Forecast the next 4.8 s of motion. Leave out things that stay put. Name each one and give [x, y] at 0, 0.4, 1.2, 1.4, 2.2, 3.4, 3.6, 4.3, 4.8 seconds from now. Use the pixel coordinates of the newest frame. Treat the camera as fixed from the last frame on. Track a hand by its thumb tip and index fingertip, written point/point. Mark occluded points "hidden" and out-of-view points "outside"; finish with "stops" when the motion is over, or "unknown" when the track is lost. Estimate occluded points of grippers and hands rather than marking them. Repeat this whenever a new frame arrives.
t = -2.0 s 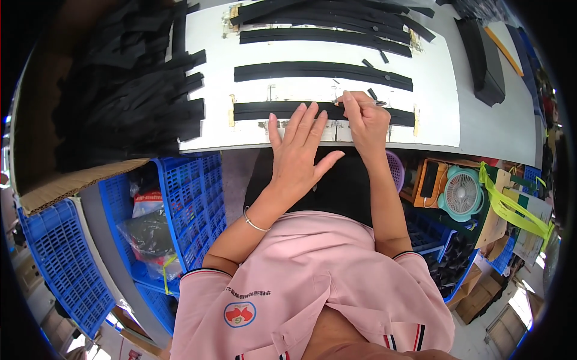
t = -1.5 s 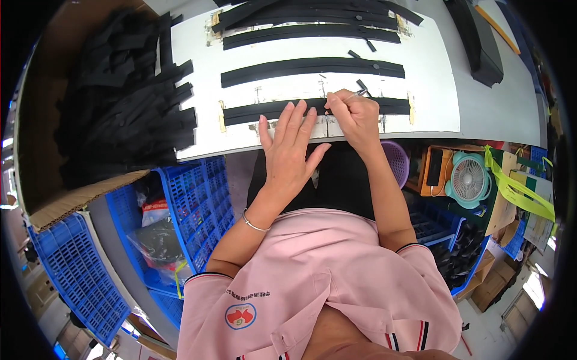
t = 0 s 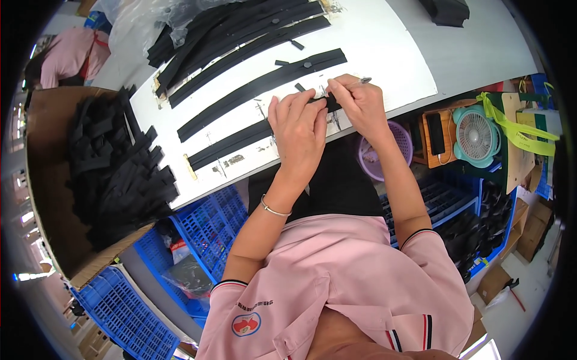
marking pen: [350, 85] [348, 87] [380, 81] [358, 84] [353, 91] [368, 105] [363, 111] [242, 118] [243, 127]
black zipper strip: [273, 126] [272, 125] [262, 96] [252, 99] [251, 83] stops
black zipper strip: hidden hidden hidden hidden [204, 160] [267, 117] [263, 121] [265, 126] [260, 130]
left hand: [323, 111]/[323, 105] [322, 111]/[322, 104] [290, 109]/[280, 87] [202, 180]/[204, 156] [258, 127]/[258, 121] [243, 159]/[214, 143] [244, 158]/[215, 143] [250, 163]/[221, 146] [253, 168]/[221, 150]
right hand: [331, 84]/[331, 90] [330, 91]/[332, 98] [358, 73]/[347, 75] [337, 78]/[328, 65] [332, 82]/[327, 67] [352, 106]/[358, 85] [355, 101]/[348, 88] [222, 132]/[227, 128] [224, 138]/[226, 133]

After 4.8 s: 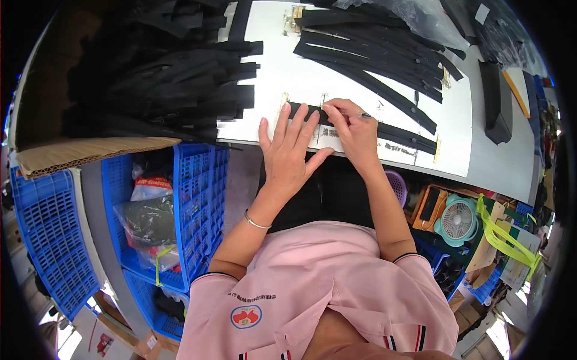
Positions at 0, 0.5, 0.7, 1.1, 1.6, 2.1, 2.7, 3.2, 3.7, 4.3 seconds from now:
marking pen: [350, 112] [345, 117] [342, 116] [397, 127] [394, 127] [394, 131] [438, 142] [432, 141] [428, 141] [428, 143]
black zipper strip: [364, 125] [363, 126] [362, 125] [357, 123] [358, 125] [359, 125] [356, 125] stops
left hand: [327, 150]/[315, 116] [325, 149]/[314, 116] [323, 149]/[311, 116] [321, 149]/[310, 116] [366, 155]/[363, 127] [364, 154]/[363, 126] [360, 154]/[360, 127] [398, 147]/[403, 133] [402, 144]/[405, 136] [400, 143]/[409, 126]
right hand: [327, 108]/[326, 105] [324, 117]/[322, 119] [324, 119]/[322, 121] [384, 118]/[378, 119] [380, 118]/[377, 120] [378, 123]/[375, 128] [422, 130]/[414, 131] [422, 131]/[416, 134] [418, 131]/[415, 133] [417, 139]/[413, 142]

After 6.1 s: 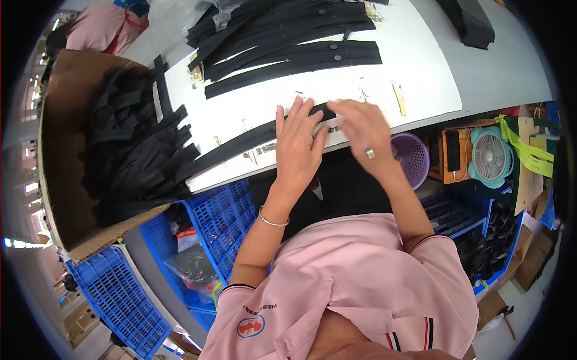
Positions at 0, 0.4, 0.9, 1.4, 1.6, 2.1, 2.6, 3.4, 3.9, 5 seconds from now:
marking pen: [359, 137] [400, 130] [407, 119] [277, 110] [277, 114] [277, 118] [284, 118] [334, 97] [336, 102] [396, 91]
black zipper strip: [257, 136] [303, 116] [308, 116] [310, 114] [308, 116] [309, 115] [313, 116] [309, 118] [311, 118] [306, 119]
left hand: [322, 130]/[321, 116] [305, 150]/[284, 124] [275, 164]/[239, 141] [278, 163]/[244, 138] unknown
right hand: [348, 114]/[343, 99] [390, 118]/[388, 99] [396, 109]/[394, 93] [257, 118]/[258, 118] [255, 123]/[258, 122] [257, 128]/[261, 130] [265, 129]/[268, 135] [312, 100]/[317, 105] [315, 105]/[318, 112] [376, 88]/[372, 95]

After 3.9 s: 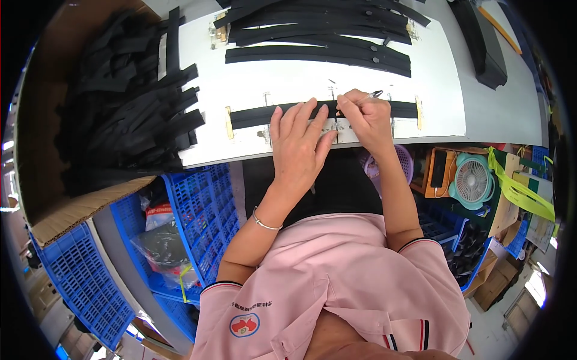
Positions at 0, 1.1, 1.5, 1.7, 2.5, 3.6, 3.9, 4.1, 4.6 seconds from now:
marking pen: [362, 101] [416, 105] [408, 104] [407, 106] [424, 114] [409, 105] [409, 113] [373, 137] [411, 142]
black zipper strip: [326, 109] [321, 109] [317, 110] [317, 110] [319, 109] [320, 64] stops
black zipper strip: hidden hidden hidden hidden hidden [187, 123] [274, 120] [282, 116] [325, 105]
left hand: [331, 134]/[324, 110] [346, 128]/[344, 109] [375, 115]/[379, 106] [374, 115]/[378, 106] [371, 131]/[372, 106] [254, 105]/[252, 105] [346, 122]/[349, 112] [347, 126]/[352, 108] [306, 140]/[286, 109]
right hand: [342, 98]/[340, 105] [400, 97]/[393, 103] [394, 98]/[389, 103] [393, 98]/[388, 101] [408, 106]/[401, 109] [396, 91]/[395, 75] [394, 101]/[398, 87] [358, 131]/[368, 110] [405, 127]/[413, 114]

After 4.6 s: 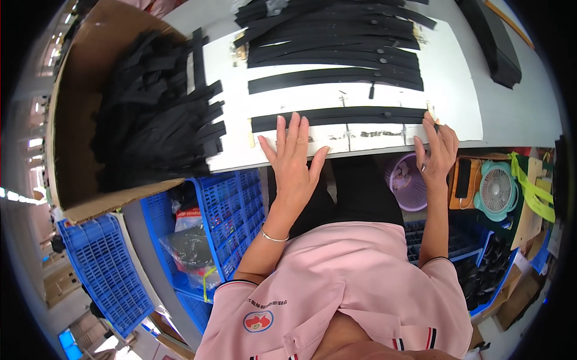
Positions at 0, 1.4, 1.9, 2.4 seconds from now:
marking pen: [426, 148] [313, 112] [312, 116] [348, 110]
left hand: [323, 149]/[303, 120] [306, 153]/[279, 127] unknown
right hand: [420, 134]/[426, 119] [290, 113]/[294, 113] [290, 121]/[296, 127] [325, 111]/[321, 118]

